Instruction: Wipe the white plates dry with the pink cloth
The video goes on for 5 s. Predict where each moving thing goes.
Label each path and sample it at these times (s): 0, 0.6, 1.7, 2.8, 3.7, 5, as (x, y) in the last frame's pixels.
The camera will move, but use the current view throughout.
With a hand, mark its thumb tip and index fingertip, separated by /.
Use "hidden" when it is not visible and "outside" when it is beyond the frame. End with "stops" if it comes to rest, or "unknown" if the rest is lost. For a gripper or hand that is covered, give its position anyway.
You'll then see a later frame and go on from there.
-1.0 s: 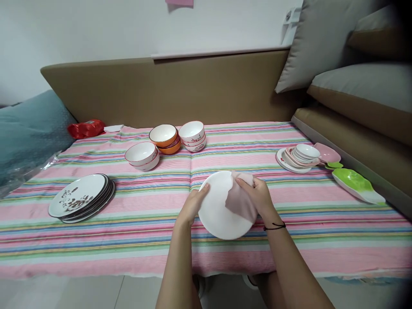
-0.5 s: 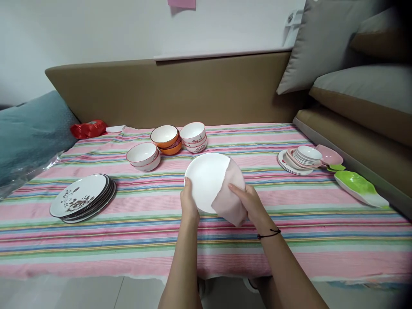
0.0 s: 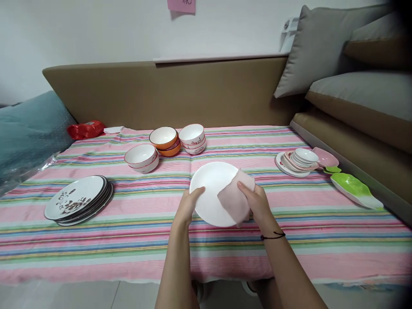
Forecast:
white plate: (219, 194) (216, 192) (227, 195) hidden (221, 187) (239, 199)
pink cloth: (236, 197) (228, 185) (228, 184) (227, 183) (241, 188) hidden
right hand: (238, 183)/(237, 185) (232, 187)/(227, 181) (213, 194)/(214, 179) (219, 186)/(224, 171) (257, 174)/(231, 171) unknown

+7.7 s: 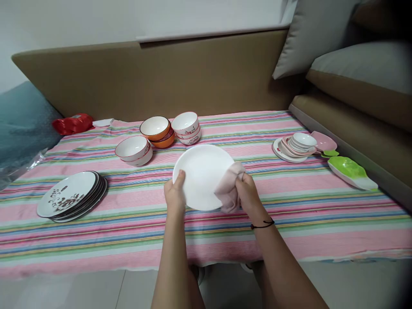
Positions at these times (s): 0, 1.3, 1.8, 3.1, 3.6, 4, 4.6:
white plate: (205, 178) (206, 178) (217, 188) (224, 203) stops
pink cloth: (229, 186) (245, 172) (220, 190) (227, 203) (227, 199) (229, 195) (227, 192)
left hand: (183, 170)/(187, 175) (187, 170)/(191, 178) (204, 174)/(200, 188) (206, 184)/(205, 199) (205, 182)/(206, 196) (205, 182)/(207, 196) (206, 177)/(208, 194)
right hand: (230, 177)/(229, 180) (255, 164)/(237, 158) (212, 188)/(206, 184) (212, 208)/(209, 195) (211, 198)/(210, 187) (213, 195)/(211, 187) (215, 192)/(211, 187)

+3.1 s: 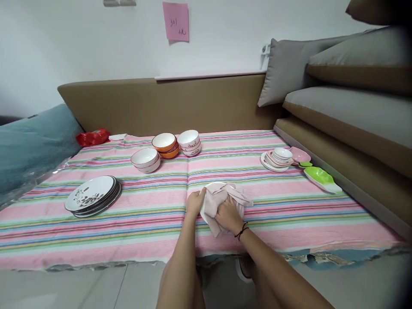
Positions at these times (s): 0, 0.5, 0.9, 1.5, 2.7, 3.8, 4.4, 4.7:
white plate: (220, 204) (221, 205) (221, 206) (221, 204) (210, 184) (210, 182) (210, 186) (211, 186)
pink cloth: (222, 203) (223, 200) (224, 197) (222, 195) (224, 184) (223, 182) stops
left hand: (205, 188)/(204, 201) (204, 186)/(205, 199) (205, 186)/(206, 199) (205, 181)/(206, 197) (188, 172)/(191, 184) (188, 172)/(193, 180) stops
right hand: (209, 207)/(207, 197) (209, 199)/(208, 191) (211, 197)/(209, 191) (212, 194)/(209, 191) (224, 173)/(225, 178) (226, 176)/(232, 184) stops

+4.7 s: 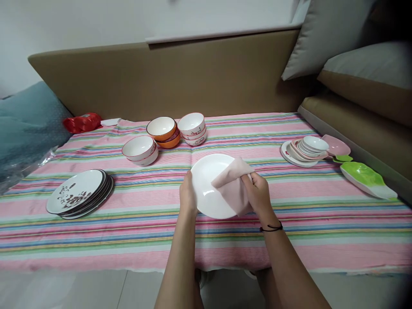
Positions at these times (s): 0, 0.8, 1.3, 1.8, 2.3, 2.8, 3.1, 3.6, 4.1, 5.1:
white plate: (220, 186) (221, 222) (212, 190) (214, 196) (219, 215) (210, 182) (211, 180) (216, 180) (224, 214) (216, 195)
pink cloth: (234, 182) (230, 205) (229, 190) (228, 190) (225, 198) (227, 188) (228, 187) (232, 187) (231, 199) (231, 193)
left hand: (191, 171)/(199, 175) (205, 182)/(205, 197) (183, 172)/(190, 180) (197, 176)/(200, 188) (211, 182)/(212, 197) (182, 171)/(190, 173) (185, 169)/(192, 172) (191, 169)/(199, 179) (213, 182)/(212, 200) (192, 172)/(202, 180)
right hand: (242, 173)/(251, 186) (229, 188)/(233, 192) (232, 180)/(238, 188) (230, 180)/(233, 185) (228, 184)/(238, 191) (229, 177)/(235, 185) (232, 176)/(237, 183) (234, 175)/(239, 178) (234, 184)/(244, 191) (232, 178)/(234, 183)

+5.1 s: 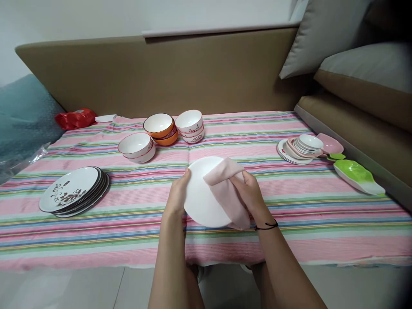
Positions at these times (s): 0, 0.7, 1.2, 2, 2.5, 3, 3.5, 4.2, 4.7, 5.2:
white plate: (214, 192) (209, 183) (216, 173) (220, 206) (220, 205) (224, 190) (222, 183) (215, 180) (209, 175) (230, 188)
pink cloth: (229, 190) (228, 189) (232, 186) (222, 196) (222, 193) (229, 187) (233, 179) (224, 178) (213, 169) (230, 178)
left hand: (190, 169)/(199, 177) (180, 168)/(191, 171) (195, 170)/(200, 173) (202, 172)/(207, 171) (195, 170)/(196, 164) (203, 173)/(203, 166) (202, 168)/(205, 179) (198, 170)/(197, 179) (192, 167)/(192, 175) (198, 168)/(211, 177)
right hand: (229, 175)/(231, 180) (228, 175)/(232, 183) (236, 171)/(235, 172) (221, 184)/(221, 186) (224, 183)/(226, 188) (238, 173)/(237, 175) (239, 171)/(242, 163) (239, 170)/(242, 162) (237, 171)/(242, 158) (214, 182)/(215, 162)

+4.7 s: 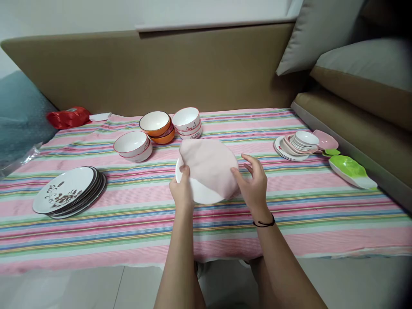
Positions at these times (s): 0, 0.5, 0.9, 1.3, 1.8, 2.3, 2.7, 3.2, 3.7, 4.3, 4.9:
white plate: (207, 173) (228, 185) (222, 181) (221, 186) (221, 192) (226, 187) (227, 188) (222, 188) (226, 187) (220, 190) (218, 198)
pink cloth: (210, 167) (228, 176) (225, 173) (230, 179) (226, 186) (228, 181) (228, 183) (226, 182) (224, 186) (227, 192) (224, 197)
left hand: (189, 166)/(190, 173) (195, 166)/(209, 175) (187, 169)/(202, 170) unknown
right hand: (235, 168)/(240, 156) (212, 180)/(213, 160) (202, 188)/(198, 170) (216, 178)/(217, 162) (202, 203)/(196, 187) (207, 184)/(208, 167) (210, 180)/(214, 162) (205, 186)/(200, 174) (223, 173)/(213, 163) (233, 165)/(237, 176) (233, 169)/(233, 179)

